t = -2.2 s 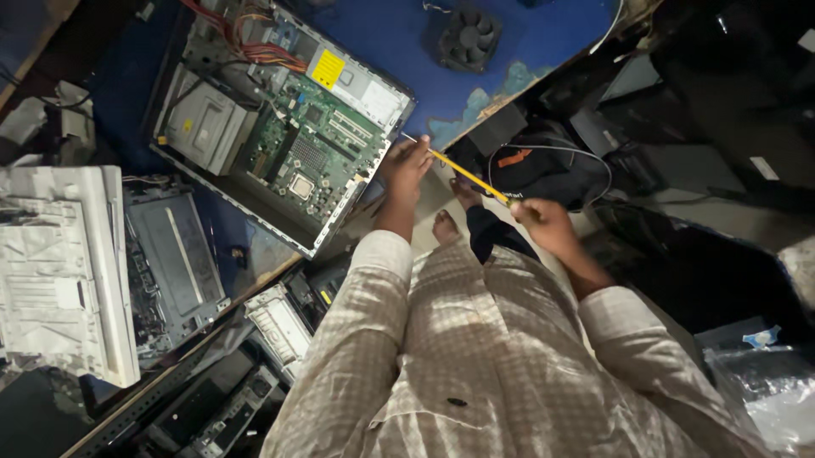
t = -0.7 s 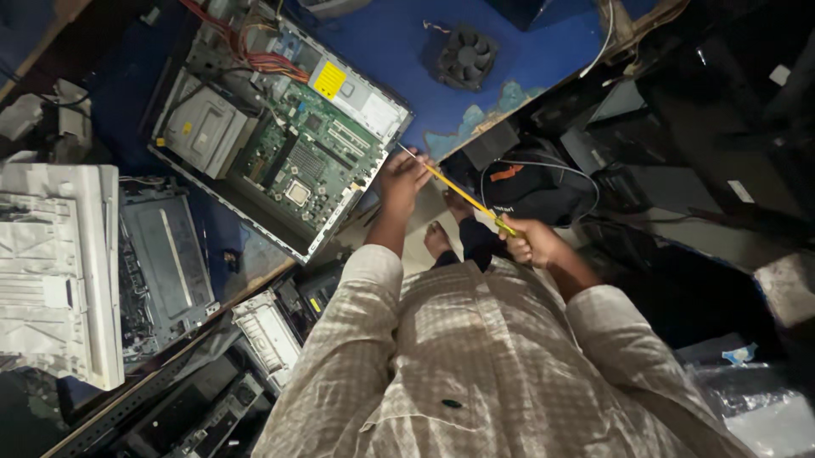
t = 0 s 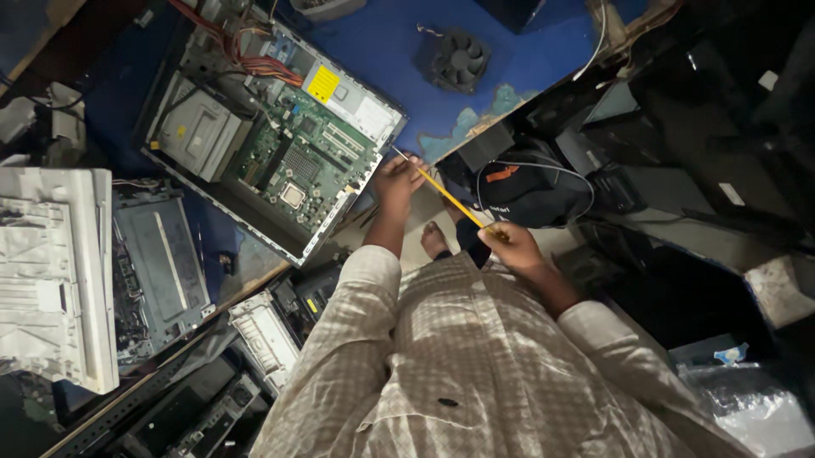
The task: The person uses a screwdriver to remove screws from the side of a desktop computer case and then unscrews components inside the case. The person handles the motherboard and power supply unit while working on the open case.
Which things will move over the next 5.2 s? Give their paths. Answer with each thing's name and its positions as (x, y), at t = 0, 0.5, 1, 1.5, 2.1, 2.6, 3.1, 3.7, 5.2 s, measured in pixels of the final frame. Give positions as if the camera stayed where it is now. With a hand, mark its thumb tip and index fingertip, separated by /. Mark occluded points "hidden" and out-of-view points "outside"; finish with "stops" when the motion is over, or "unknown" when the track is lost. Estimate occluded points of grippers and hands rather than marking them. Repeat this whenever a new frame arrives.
long yellow screwdriver: (451, 198) (504, 203) (614, 236) (598, 218) (566, 218) (490, 198) (461, 197) (455, 199) (451, 184)
left hand: (414, 161)/(411, 157) (470, 161)/(461, 163) (550, 48)/(556, 25) (537, 51)/(537, 44) (506, 117)/(508, 116) (410, 144)/(418, 146) (379, 146)/(390, 147) (390, 153)/(398, 152) (393, 147)/(396, 141)
right hand: (484, 232)/(484, 240) (535, 246)/(533, 250) (619, 283)/(608, 285) (609, 266)/(598, 270) (581, 266)/(572, 273) (531, 242)/(534, 247) (503, 233)/(502, 236) (502, 232)/(497, 244) (491, 210)/(490, 221)

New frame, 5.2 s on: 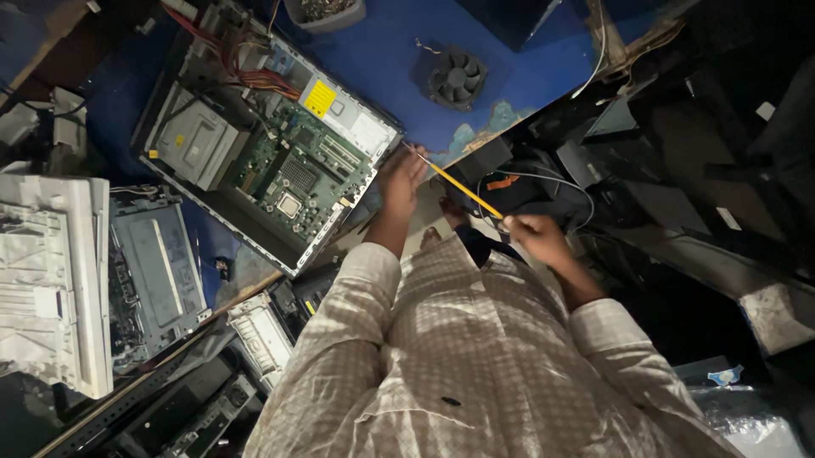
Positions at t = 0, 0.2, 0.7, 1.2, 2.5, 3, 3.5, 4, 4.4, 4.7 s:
long yellow screwdriver: (467, 192) (471, 195) (467, 191) (469, 187) (472, 182) (471, 181) (464, 188) (464, 188) (465, 182) (495, 183)
open desktop computer case: (265, 140) (265, 140) (265, 140) (265, 140) (265, 140) (265, 140) (265, 140) (265, 140) (277, 148) (300, 135)
left hand: (410, 152)/(412, 146) (416, 155)/(417, 150) (417, 154)/(415, 148) (421, 152)/(420, 149) (427, 150)/(417, 154) (425, 145)/(421, 146) (425, 147)/(423, 142) (353, 239)/(342, 220) (330, 247)/(324, 243) (370, 228)/(361, 222)
right hand: (506, 221)/(504, 232) (512, 216)/(508, 230) (508, 213)/(513, 233) (504, 219)/(511, 222) (510, 219)/(518, 225) (505, 218)/(514, 214) (494, 228)/(499, 226) (503, 213)/(500, 230) (510, 201)/(509, 220) (543, 214)/(542, 231)

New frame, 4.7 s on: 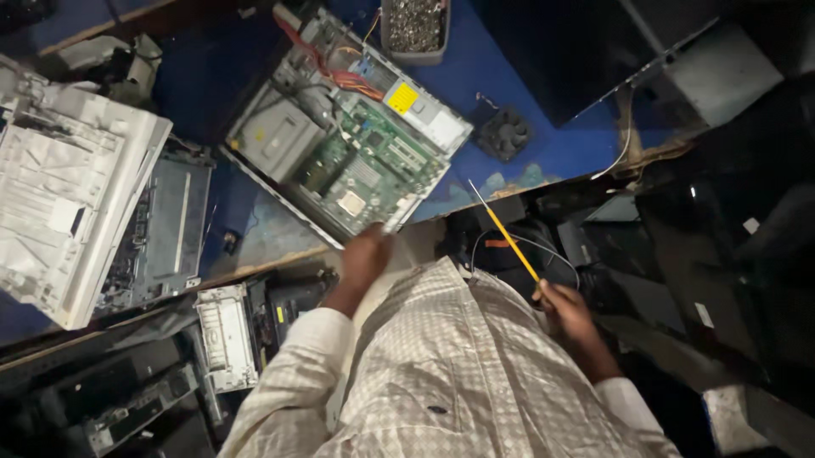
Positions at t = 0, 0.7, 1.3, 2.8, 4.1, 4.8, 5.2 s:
long yellow screwdriver: (511, 242) (413, 172) (298, 219) (345, 183) (349, 179) (348, 183) (418, 188)
open desktop computer case: (346, 134) (369, 132) (393, 142) stops
black CPU cooling fan: (503, 134) (503, 134) (524, 147) (441, 212) (428, 217) (421, 212) (391, 194)
left hand: (391, 238)/(384, 229) (437, 215)/(437, 192) (306, 242)/(309, 229) (345, 210)/(346, 205) (345, 209)/(347, 206) (346, 210)/(347, 204) (389, 211)/(395, 198)
right hand: (544, 283)/(537, 298) (453, 241)/(456, 221) (504, 171)/(528, 132) (436, 238)/(438, 185) (423, 240)/(435, 183) (424, 238)/(440, 185) (421, 177)/(430, 132)

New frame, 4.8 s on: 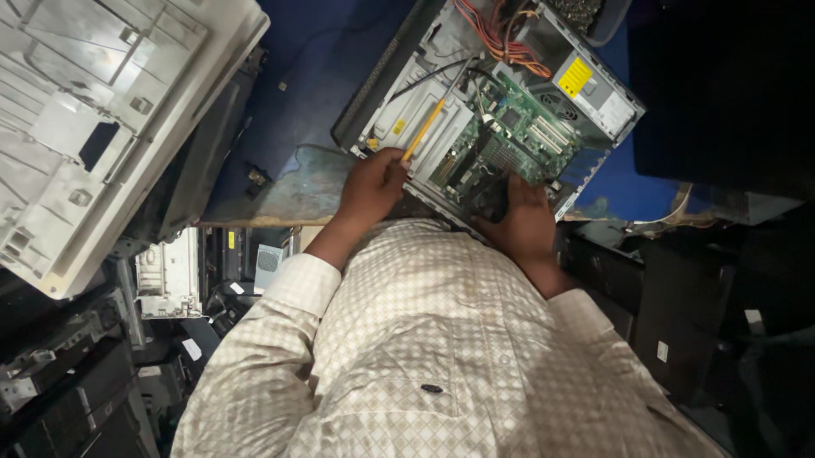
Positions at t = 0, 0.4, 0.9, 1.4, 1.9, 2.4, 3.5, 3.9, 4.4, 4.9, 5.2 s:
long yellow screwdriver: (419, 136) (524, 180) (544, 183) (555, 213) (543, 200) (532, 212) (537, 204) (555, 210) (546, 191) (548, 213) (521, 199)
black CPU cooling fan: (489, 197) (527, 187) (527, 187) (527, 187) (527, 187) (527, 187) (527, 187) (527, 187) (527, 187) (527, 187) hidden
left hand: (408, 167)/(407, 160) (482, 194)/(487, 180) (541, 177)/(531, 189) (519, 215)/(531, 205) (509, 203)/(520, 194) (496, 205)/(516, 200) (501, 204)/(512, 200) (520, 224)/(525, 203) (511, 206)/(523, 192) (508, 212)/(513, 205) (512, 202)/(514, 197)
right hand: (474, 223)/(514, 173) (559, 179)/(581, 129) (580, 250)/(603, 224) (568, 222)/(580, 208) (549, 213)/(562, 197) (546, 240)/(561, 206) (533, 225)/(560, 195) (530, 194)/(567, 200) (535, 195)/(572, 185) (533, 206)/(556, 190) (527, 199)/(549, 195)

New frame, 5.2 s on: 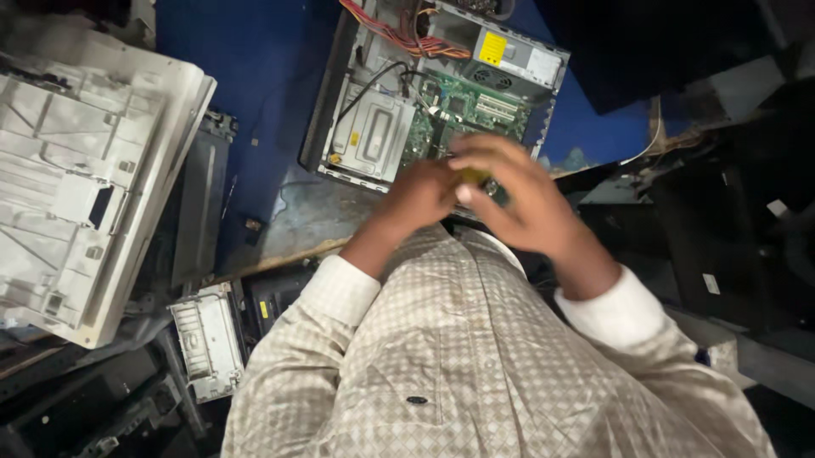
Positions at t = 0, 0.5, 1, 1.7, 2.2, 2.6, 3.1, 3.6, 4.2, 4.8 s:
long yellow screwdriver: (469, 177) (470, 191) (471, 194) (471, 190) (475, 201) (526, 176) (509, 176) (517, 176) (526, 176) (546, 165)
left hand: (467, 183)/(469, 178) (466, 196)/(480, 181) (462, 193)/(462, 191) (463, 202)/(470, 191) (449, 213)/(454, 197) (496, 184)/(500, 170) (480, 186)/(486, 174) (491, 192)/(490, 185) (509, 179)/(515, 166) (524, 181)/(534, 160)
right hand: (467, 175)/(486, 165) (461, 208)/(475, 170) (473, 210)/(467, 178) (451, 199)/(468, 169) (478, 226)/(477, 185) (549, 199)/(555, 153) (529, 196)/(530, 158) (516, 186)/(515, 153) (522, 179)/(547, 157) (528, 182)/(552, 158)

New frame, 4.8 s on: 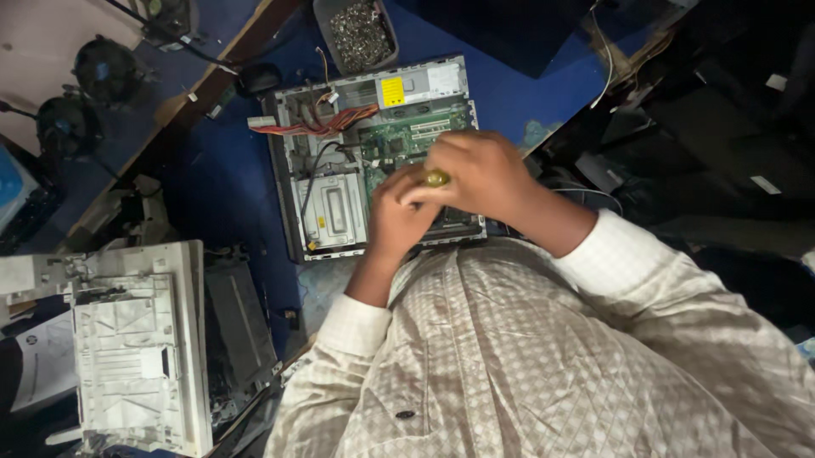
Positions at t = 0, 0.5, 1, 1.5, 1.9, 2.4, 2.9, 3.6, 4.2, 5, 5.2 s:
long yellow screwdriver: (436, 179) (447, 178) (425, 193) (429, 179) (436, 175) (445, 170) (432, 165) (423, 174) (415, 182) hidden hidden
left hand: (435, 196)/(431, 178) (442, 186)/(437, 167) (449, 190)/(443, 172) (440, 194)/(443, 170) (439, 192)/(444, 168) (445, 186)/(445, 165) (436, 180)/(435, 156) (437, 189)/(425, 167) (432, 198)/(418, 177) (436, 203)/(434, 196) (429, 199)/(424, 199)
right hand: (414, 207)/(429, 175) (415, 191)/(422, 166) (409, 202)/(423, 173) (417, 202)/(416, 175) (417, 199)/(421, 176) (418, 183)/(447, 163) (415, 182)/(439, 156) (404, 194)/(394, 177) (404, 198)/(415, 174) (430, 209)/(421, 197) (398, 213)/(439, 182)

